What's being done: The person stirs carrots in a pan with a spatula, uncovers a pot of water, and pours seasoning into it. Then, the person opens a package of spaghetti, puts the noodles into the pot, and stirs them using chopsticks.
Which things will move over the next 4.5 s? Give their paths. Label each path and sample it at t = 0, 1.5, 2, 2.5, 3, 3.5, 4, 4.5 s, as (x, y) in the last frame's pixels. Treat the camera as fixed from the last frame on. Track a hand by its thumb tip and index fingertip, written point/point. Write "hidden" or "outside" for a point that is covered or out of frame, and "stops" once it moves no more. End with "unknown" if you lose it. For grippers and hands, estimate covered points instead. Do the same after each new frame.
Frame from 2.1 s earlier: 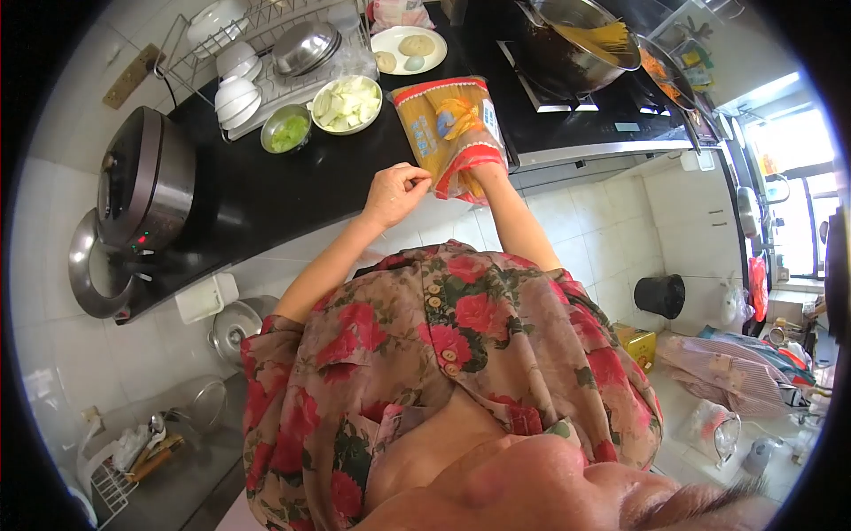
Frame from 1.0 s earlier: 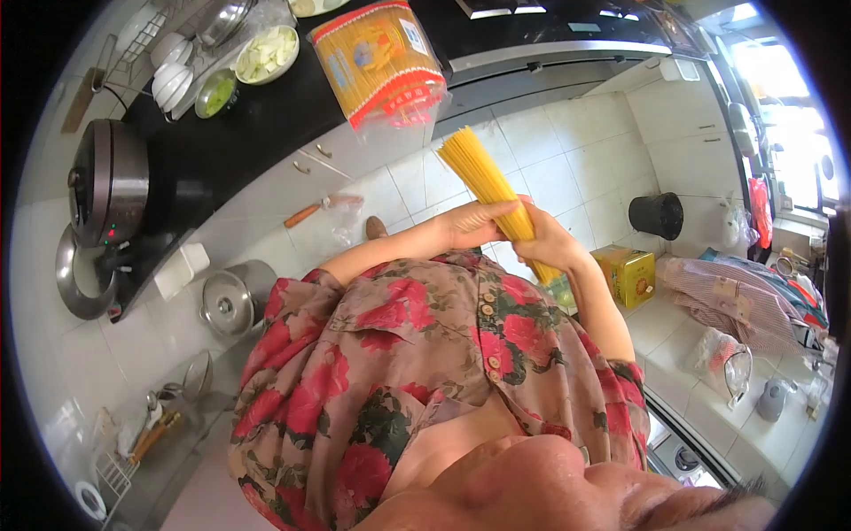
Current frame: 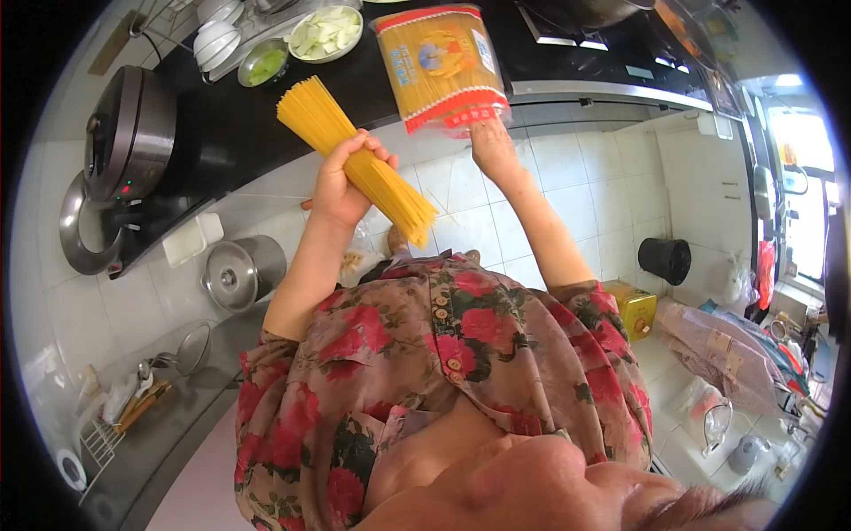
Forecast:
bunch of yellow spaghetti: (358, 159) (382, 145) (494, 179) (532, 178) (551, 120) (638, 34) outside outside
left hand: (360, 138)/(364, 134) (389, 121)/(391, 118) (514, 168)/(521, 155) (554, 166)/(559, 156) (571, 100)/(573, 94) (641, 8)/(641, 5) outside outside
right hand: (472, 134)/(469, 116) (496, 176)/(492, 167) (564, 215)/(555, 193) (559, 189)/(567, 182) (580, 118)/(578, 139) (670, 26)/(655, 37) (670, 9)/outside unknown

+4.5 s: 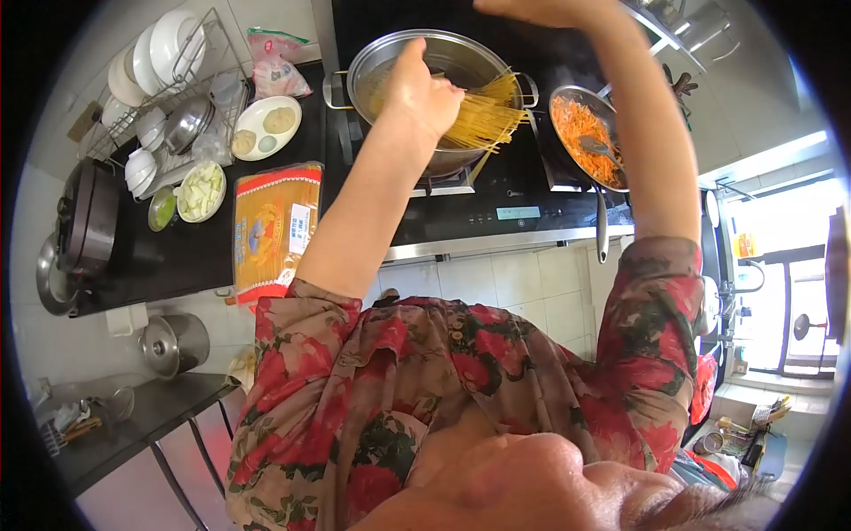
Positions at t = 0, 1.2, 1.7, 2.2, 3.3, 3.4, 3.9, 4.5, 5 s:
left hand: (423, 42)/(436, 69) (405, 405)/(402, 402) (376, 455)/(376, 451) (367, 451)/(364, 445) (327, 391)/(329, 384) (341, 400)/(344, 393) (459, 395)/(459, 387) (578, 341)/(576, 339) (670, 326)/(668, 327)
right hand: (488, 10)/outside (480, 374)/(485, 372) (441, 430)/(443, 422) (421, 416)/(418, 413) (407, 412)/(408, 399) (411, 409)/(410, 396) (483, 416)/(480, 401) (588, 368)/(586, 357) (704, 345)/(704, 341)

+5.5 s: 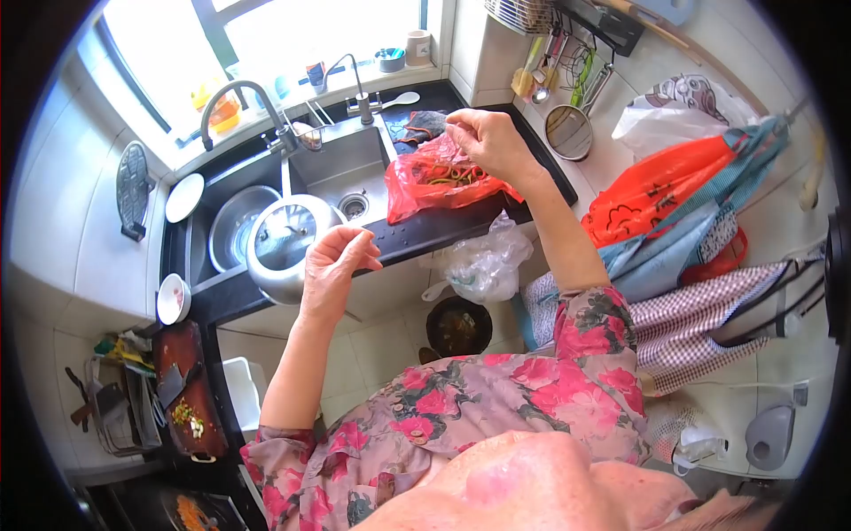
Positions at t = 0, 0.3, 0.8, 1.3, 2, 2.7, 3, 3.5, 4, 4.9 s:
pair of long wooden chopsticks: (685, 46) (685, 46) (697, 53) (668, 29) (286, 510) outside outside (165, 494) (119, 439) (167, 508)
left hand: (369, 239)/(374, 239) (358, 201)/(364, 203) (386, 151)/(393, 159) (453, 166)/(462, 175) (255, 477)/(259, 447) outside/(229, 521) (245, 508)/(235, 495) outside outside outside
right hand: (455, 132)/(456, 124) (480, 116)/(481, 110) (660, 37)/(664, 31) (726, 73)/(730, 77) (349, 398)/(309, 378) outside outside/(166, 527) (152, 511)/(149, 501) (107, 436)/(116, 434) (177, 512)/(177, 502)

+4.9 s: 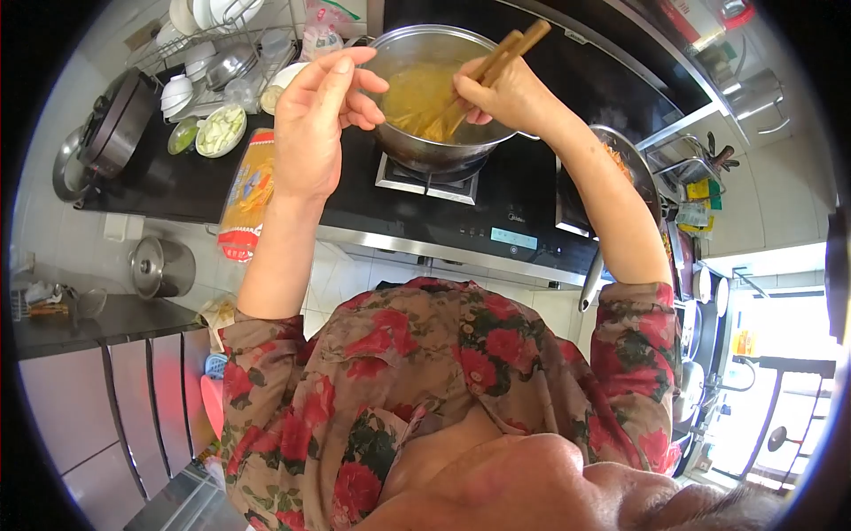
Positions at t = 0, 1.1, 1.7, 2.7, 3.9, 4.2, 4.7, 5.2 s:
pair of long wooden chopsticks: (485, 77) (417, 62) (358, 61) (334, 28) (371, 41) (356, 72) (335, 60) (334, 12)
left hand: (341, 64)/(371, 55) (388, 91)/(374, 65) (344, 85)/(336, 64) (323, 22)/(330, 16) (370, 54)/(374, 52) (357, 85)/(365, 66) (348, 83)/(349, 51) (323, 82)/(317, 49)
right hand: (461, 83)/(463, 93) (410, 43)/(418, 50) (368, 61)/(371, 60) (327, 14)/(336, 20) (359, 40)/(365, 42) (348, 81)/(340, 76) (346, 71)/(338, 62) outside

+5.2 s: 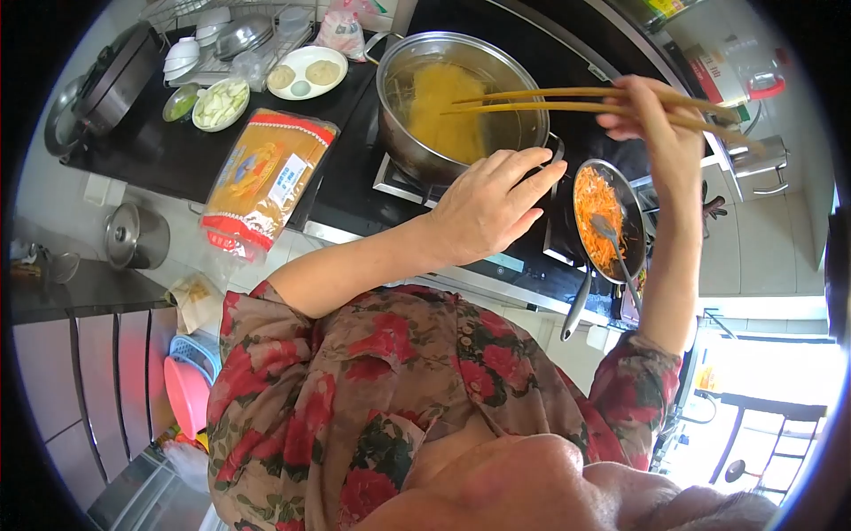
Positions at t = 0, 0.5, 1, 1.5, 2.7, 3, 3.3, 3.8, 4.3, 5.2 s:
pair of long wooden chopsticks: (592, 101) (527, 83) (606, 92) (552, 52) (608, 105) (612, 117) (594, 135) (573, 156) (559, 164) (632, 143)
left hand: (533, 213)/(562, 166) (516, 218)/(541, 180) (517, 220)/(539, 183) (506, 210)/(525, 172) (519, 241)/(540, 211) (526, 264)/(551, 239) (513, 251)/(535, 224) (519, 244)/(541, 217) (522, 241)/(542, 213) (519, 210)/(535, 179)
right hand: (633, 84)/(618, 82) (522, 66)/(515, 71) (617, 66)/(604, 72) (538, 45)/(535, 37) (633, 77)/(617, 82) (627, 84)/(619, 98) (615, 107)/(606, 121) (604, 151)/(586, 151) (593, 166)/(574, 162) (688, 131)/(660, 128)

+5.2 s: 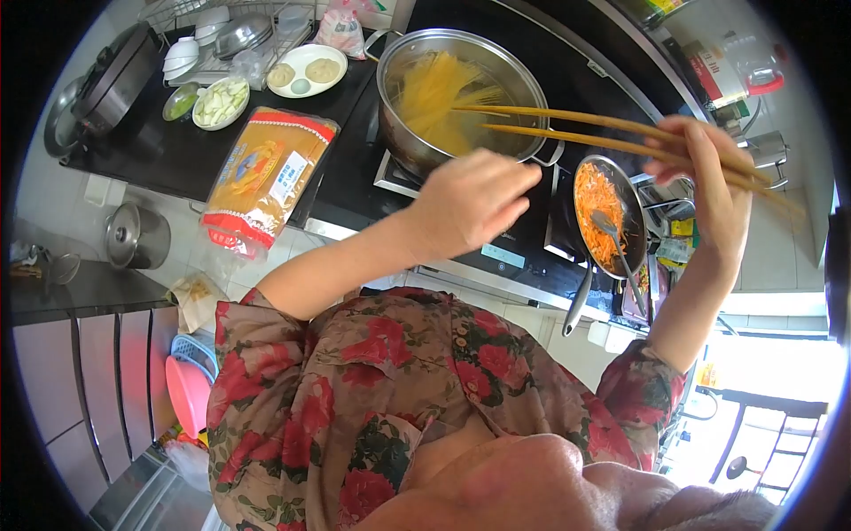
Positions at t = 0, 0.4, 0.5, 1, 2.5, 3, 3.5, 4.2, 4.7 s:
pair of long wooden chopsticks: (632, 137) (485, 70) (485, 68) (517, 77) (548, 91) (559, 115) (617, 141) (536, 172) (542, 175)
left hand: (521, 204)/(536, 173) (461, 95)/(470, 65) (464, 95)/(471, 74) (508, 101)/(511, 95) (552, 218)/(582, 173) (556, 212)/(586, 162) (563, 233)/(601, 178) (547, 236)/(564, 216) (546, 254)/(557, 242)
right hand: (687, 124)/(659, 121) (461, 51)/(465, 65) (460, 53)/(464, 66) (496, 65)/(504, 73) (566, 79)/(549, 82) (573, 92)/(555, 99) (650, 110)/(628, 118) (529, 170)/(538, 169) (549, 193)/(543, 183)

